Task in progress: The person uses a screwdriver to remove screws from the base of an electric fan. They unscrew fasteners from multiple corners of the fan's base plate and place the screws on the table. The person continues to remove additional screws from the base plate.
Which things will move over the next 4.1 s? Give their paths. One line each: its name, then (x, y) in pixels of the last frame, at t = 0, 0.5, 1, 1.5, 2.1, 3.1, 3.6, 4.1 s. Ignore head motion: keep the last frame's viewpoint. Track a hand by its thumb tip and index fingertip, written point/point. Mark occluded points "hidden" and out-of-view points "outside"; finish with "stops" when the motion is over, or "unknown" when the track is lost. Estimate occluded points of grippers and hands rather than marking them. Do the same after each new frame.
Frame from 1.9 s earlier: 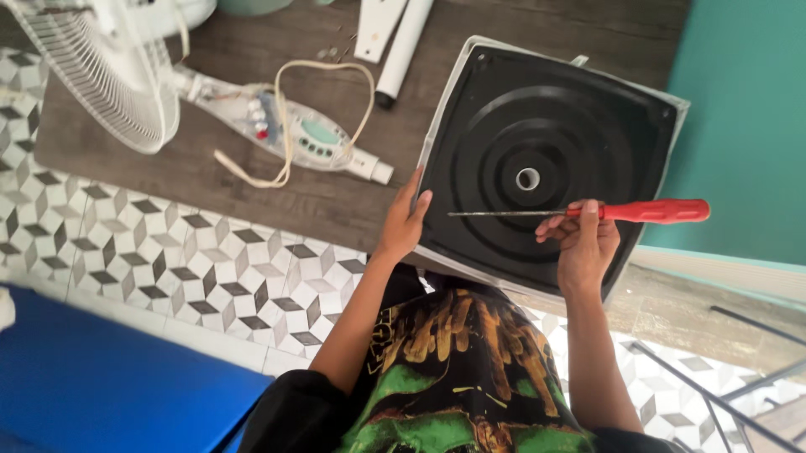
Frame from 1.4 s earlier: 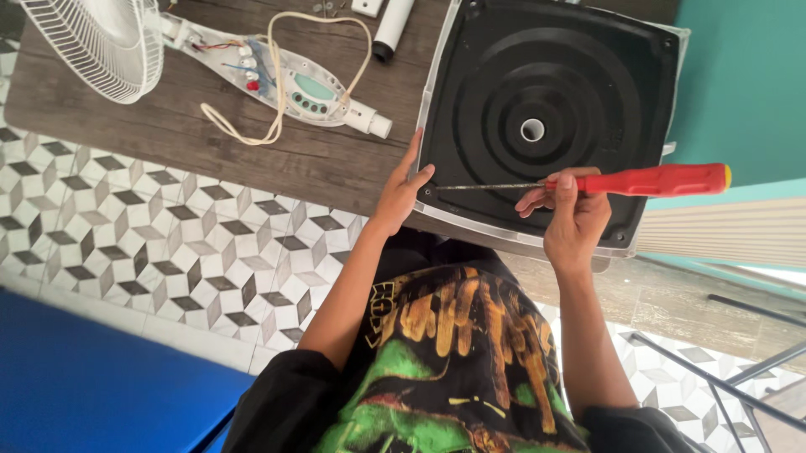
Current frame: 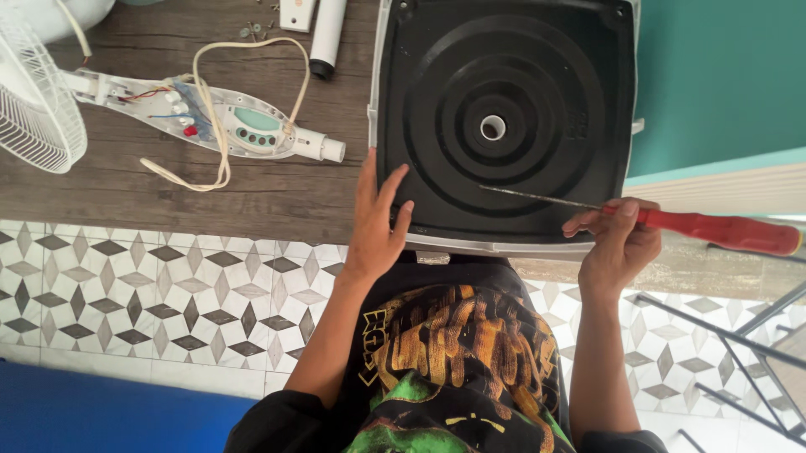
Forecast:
red-handled screwdriver: (636, 216) (593, 209) (590, 208) (595, 209) (597, 204) (592, 201) (584, 203) (581, 199)
square black and white fan base: (504, 121) (508, 124) (513, 123) (516, 123) (517, 123) (513, 124) (516, 122) (520, 122)
left hand: (409, 201)/(406, 168) (404, 204)/(414, 173) (403, 204)/(422, 185) (411, 211)/(405, 177) (401, 229)/(391, 183) (420, 238)/(421, 204) (407, 236)/(407, 210) (407, 233)/(403, 208)
right hand: (634, 206)/(608, 205) (593, 202)/(572, 202) (592, 200)/(573, 200) (600, 201)/(577, 201) (605, 196)/(585, 196) (597, 193)/(578, 192) (588, 192)/(569, 193) (585, 186)/(565, 193)

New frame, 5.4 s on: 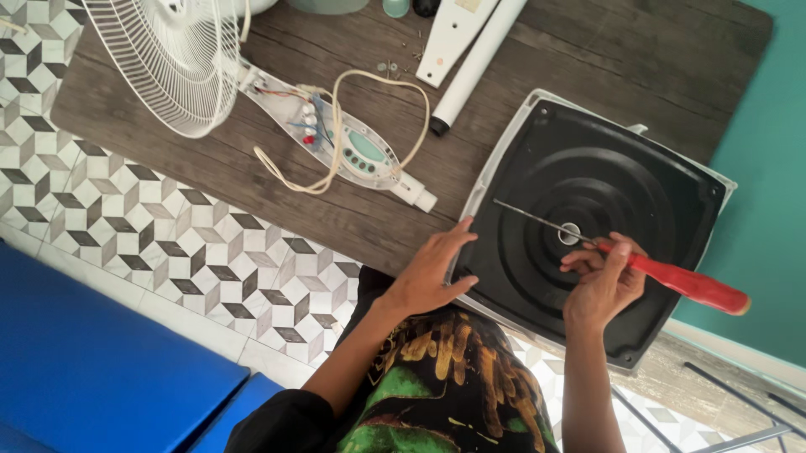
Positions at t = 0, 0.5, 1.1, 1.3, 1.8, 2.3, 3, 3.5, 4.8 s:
red-handled screwdriver: (612, 250) (595, 245) (489, 121) (467, 87) (475, 63) (492, 67) (487, 66) (488, 66) (505, 132)
white tapered cover panel: (455, 30) (455, 30) (455, 30) (455, 30) outside outside outside outside (468, 25)
white pole with black end: (479, 60) (479, 60) (479, 60) (497, 23) (500, 33) (509, 41) (507, 41) (508, 39) (506, 94)
left hand: (474, 282)/(473, 235) (448, 249)/(460, 219) (385, 135)/(389, 107) (374, 107)/(375, 77) (359, 102)/(361, 63) (368, 111)/(378, 76) (374, 83)/(376, 70) (375, 75)/(372, 68) (404, 183)/(411, 166)
right hand: (626, 248)/(613, 238) (579, 215)/(569, 223) (470, 100)/(474, 102) (427, 76)/(460, 72) (430, 67)/(473, 48) (447, 70)/(490, 53) (444, 69)/(482, 54) (449, 66)/(483, 52) (492, 126)/(506, 119)

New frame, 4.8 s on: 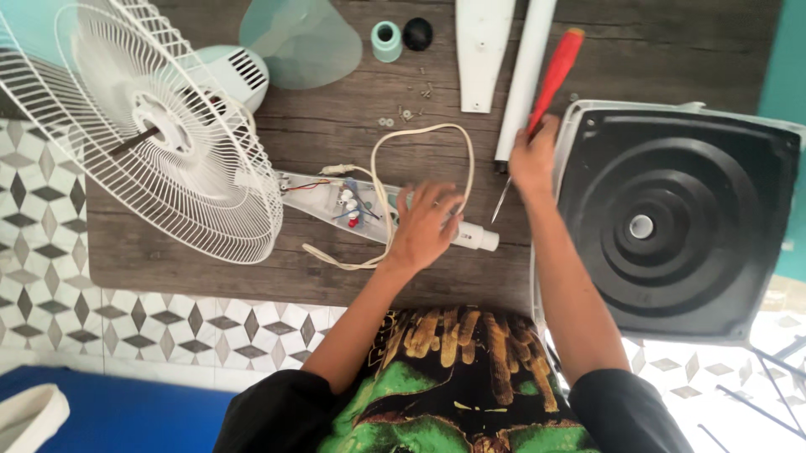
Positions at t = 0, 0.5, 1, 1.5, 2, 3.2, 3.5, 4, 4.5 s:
red-handled screwdriver: (534, 123) (496, 147) (477, 164) stops
square black and white fan base: (662, 223) (662, 223) (662, 223) (630, 210) (640, 211) (628, 202) (622, 201) (612, 203) (614, 193)
left hand: (459, 219)/(461, 201) (461, 237)/(458, 221) (459, 243)/(460, 226) (551, 281)/(539, 239) (563, 282)/(548, 247) (560, 284)/(560, 256) (604, 323)/(618, 282) (583, 329)/(621, 271) (594, 321)/(618, 259)
right hand: (523, 126)/(535, 114) (493, 174)/(502, 141) (496, 196)/(498, 182) (661, 283)/(671, 269) (727, 303)/(746, 279) (730, 321)/(754, 302) (705, 319)/(744, 302) (724, 311)/(769, 286) (763, 295)/(780, 267)

